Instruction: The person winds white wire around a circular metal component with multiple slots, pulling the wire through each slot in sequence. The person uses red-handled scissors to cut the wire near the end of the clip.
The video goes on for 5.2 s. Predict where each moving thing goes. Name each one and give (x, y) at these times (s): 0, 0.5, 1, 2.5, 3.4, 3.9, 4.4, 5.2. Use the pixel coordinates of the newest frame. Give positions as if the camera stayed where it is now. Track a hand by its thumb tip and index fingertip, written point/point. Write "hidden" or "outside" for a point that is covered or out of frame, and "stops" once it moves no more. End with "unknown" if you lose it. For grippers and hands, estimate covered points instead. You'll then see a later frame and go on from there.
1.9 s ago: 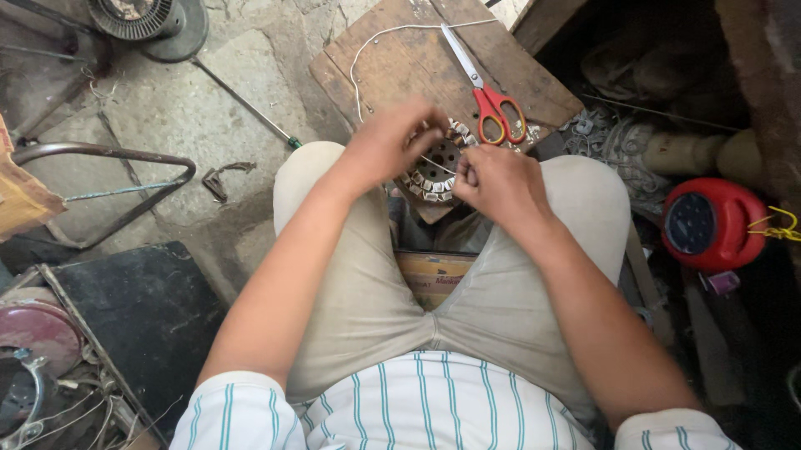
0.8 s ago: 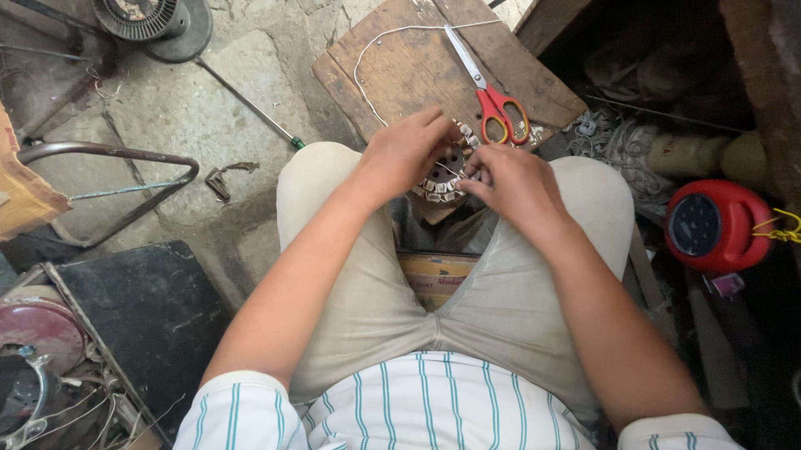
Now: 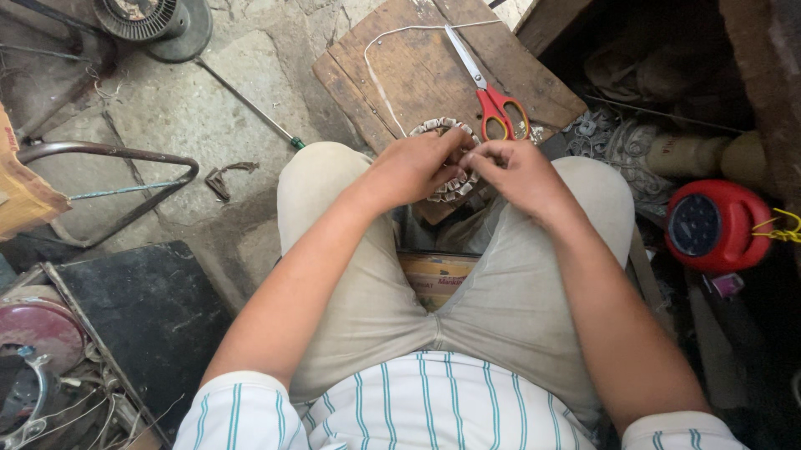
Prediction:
white wire: (368, 60) (433, 128) (341, 63) (360, 48) (356, 78) (356, 78) (359, 80) (411, 95)
left hand: (460, 171)/(464, 145) (413, 75)/(426, 91) (246, 45)/(268, 18) (380, 87)/(382, 68) (452, 175)/(459, 153) (456, 180)/(464, 145) (456, 170)/(460, 147) (346, 62)/(368, 115)
right hand: (471, 162)/(465, 167) (473, 160)/(470, 182) (526, 134)/(501, 150) (461, 162)/(467, 159) (469, 164)/(462, 176) (483, 139)/(479, 156) (475, 177)/(482, 165) (536, 106)/(483, 143)

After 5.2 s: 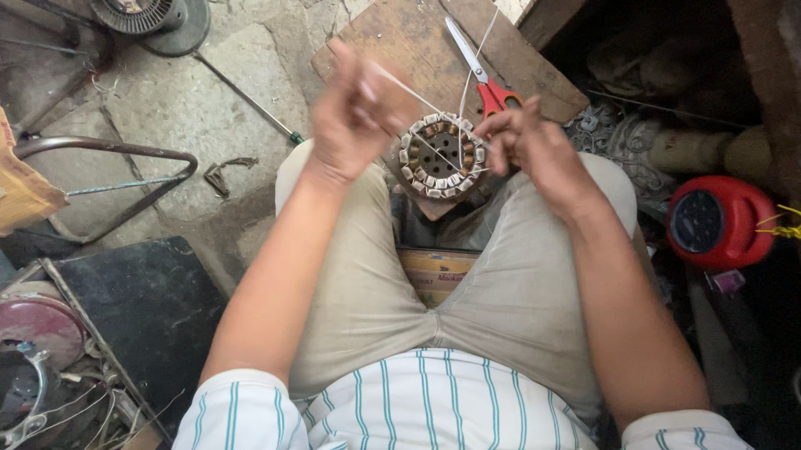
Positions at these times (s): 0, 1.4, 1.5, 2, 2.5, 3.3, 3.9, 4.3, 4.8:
white wire: (407, 90) (393, 28) (383, 52) (372, 73) (373, 73) (373, 72) (377, 73) (431, 71) (427, 66)
left hand: (339, 57)/(362, 111) (429, 99)/(420, 64) (434, 110)/(430, 76) (452, 181)/(461, 156) (461, 166)/(459, 152) (460, 168)/(460, 159) (455, 160)/(455, 149) (456, 182)/(458, 169) (430, 86)/(422, 143)
right hand: (534, 101)/(480, 139) (463, 178)/(472, 172) (465, 172)/(472, 166) (477, 147)/(485, 140) (481, 141)/(489, 133) (476, 154)/(480, 143) (471, 176)/(477, 170) (485, 136)/(487, 168) (475, 141)/(466, 167)

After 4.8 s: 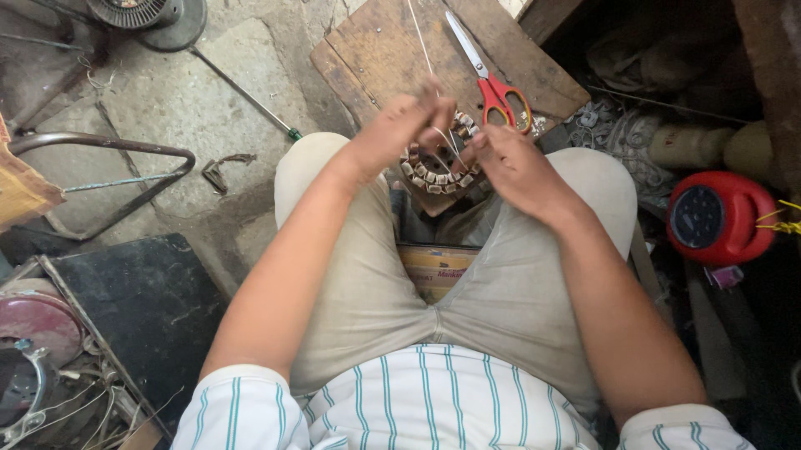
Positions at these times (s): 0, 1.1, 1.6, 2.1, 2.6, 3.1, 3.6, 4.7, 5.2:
white wire: (428, 63) (382, 117) (403, 58) (413, 56) (377, 66) stops
left hand: (431, 82)/(423, 140) (359, 38)/(354, 42) (418, 85)/(384, 29) (423, 108)/(407, 47) (437, 123)/(439, 93) (447, 163)/(452, 154) (460, 174)/(459, 169) (441, 160)/(466, 169) (448, 157)/(454, 149)
right hand: (475, 138)/(466, 165) (491, 132)/(494, 123) (462, 177)/(472, 169) (464, 174)/(470, 165) (469, 161)/(474, 155) (474, 150)/(483, 141) (476, 145)/(482, 137) (475, 149)/(482, 141) (469, 182)/(479, 147)

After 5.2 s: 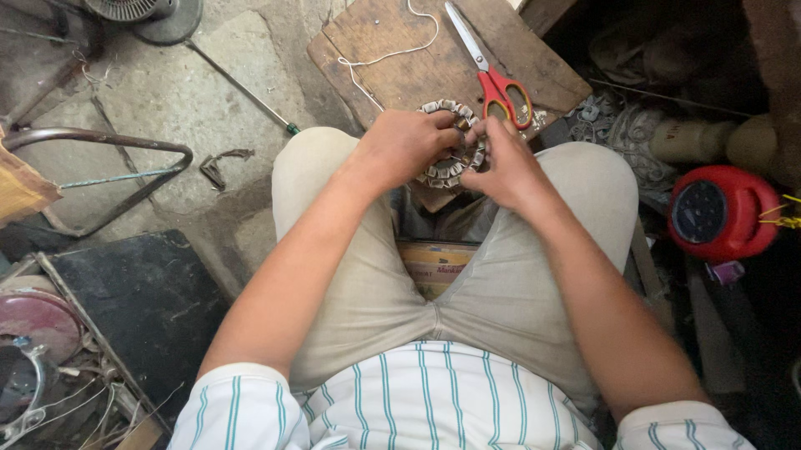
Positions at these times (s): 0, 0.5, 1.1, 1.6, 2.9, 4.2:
red-handled scissors: (487, 72) (487, 72) (487, 72) (487, 72) (491, 67) (458, 87)
white wire: (374, 61) (372, 62) (367, 63) (372, 62) (372, 64) (206, 196)
circular slotted metal stator: (446, 144) (445, 143) (445, 143) (447, 143) (451, 139) (411, 157)
left hand: (445, 152)/(451, 144) (444, 150)/(447, 139) (457, 148)/(457, 139) (463, 157)/(462, 148) (459, 151)/(461, 136) (396, 43)/(413, 43)
right hand: (467, 177)/(477, 142) (467, 188)/(485, 134) (469, 189)/(483, 135) (469, 180)/(486, 134) (499, 126)/(508, 83) (537, 88)/(521, 93)

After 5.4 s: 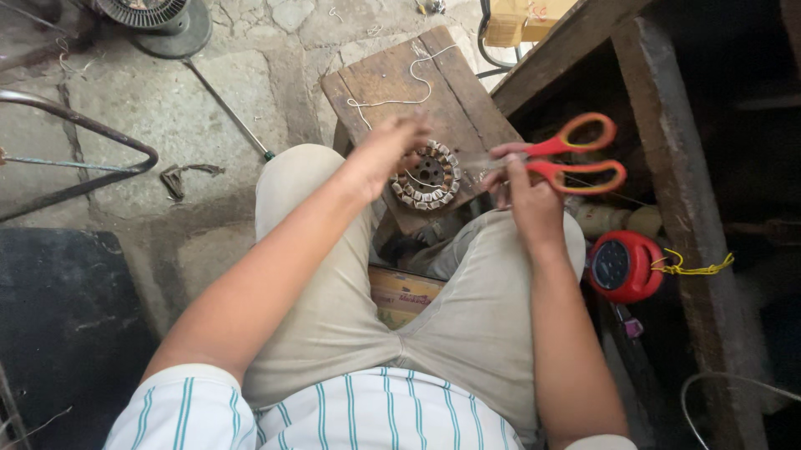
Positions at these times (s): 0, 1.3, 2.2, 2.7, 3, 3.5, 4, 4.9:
red-handled scissors: (532, 159) (497, 191) (492, 192) (490, 191) (488, 188) (488, 185) (518, 165) (528, 144)
white wire: (388, 101) (388, 101) (388, 101) (361, 106) (365, 104) (391, 108) (422, 112) (486, 106)
circular slotted metal stator: (424, 175) (424, 175) (423, 171) (427, 169) (427, 168) (430, 170) (433, 174) (444, 180)
left hand: (419, 114)/(421, 121) (415, 102)/(419, 108) (437, 146)/(430, 134) (429, 176)/(428, 155) (426, 169)/(429, 158) (438, 183)/(439, 175) (444, 184)/(437, 176) (447, 201)/(442, 192)
right hand: (508, 157)/(494, 155) (467, 189)/(469, 187) (465, 191)/(466, 187) (464, 195)/(466, 191) (464, 192)/(468, 186) (469, 188)/(473, 181) (500, 159)/(507, 153) (570, 144)/(542, 125)

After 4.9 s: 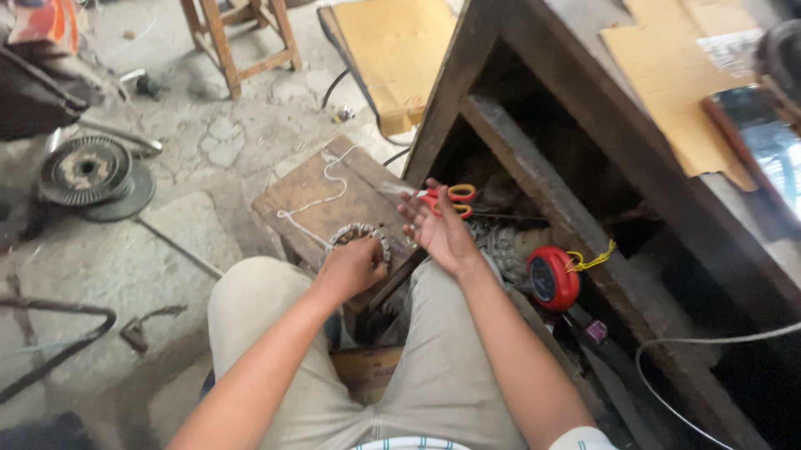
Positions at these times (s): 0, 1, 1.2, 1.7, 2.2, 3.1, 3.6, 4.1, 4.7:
red-handled scissors: (429, 196) (396, 229) (404, 211) (388, 211) stops
white wire: (313, 202) (316, 212) (315, 209) (311, 209) (311, 207) (308, 194) (339, 211) (244, 208) (294, 233)
left hand: (381, 265)/(375, 258) (379, 280)/(378, 271) (379, 275)/(378, 267) (381, 276)/(372, 254) (382, 275)/(375, 255) (371, 263)/(370, 251) (311, 187)/(315, 204) (169, 191)/(163, 187) (265, 208)/(250, 195)
right hand: (449, 189)/(426, 181) (386, 257)/(395, 208) (391, 256)/(396, 209) (387, 247)/(383, 229) (379, 254)/(377, 240) (379, 264)/(380, 248) (384, 252)/(391, 267) (460, 192)/(448, 216) (375, 262)/(377, 256)

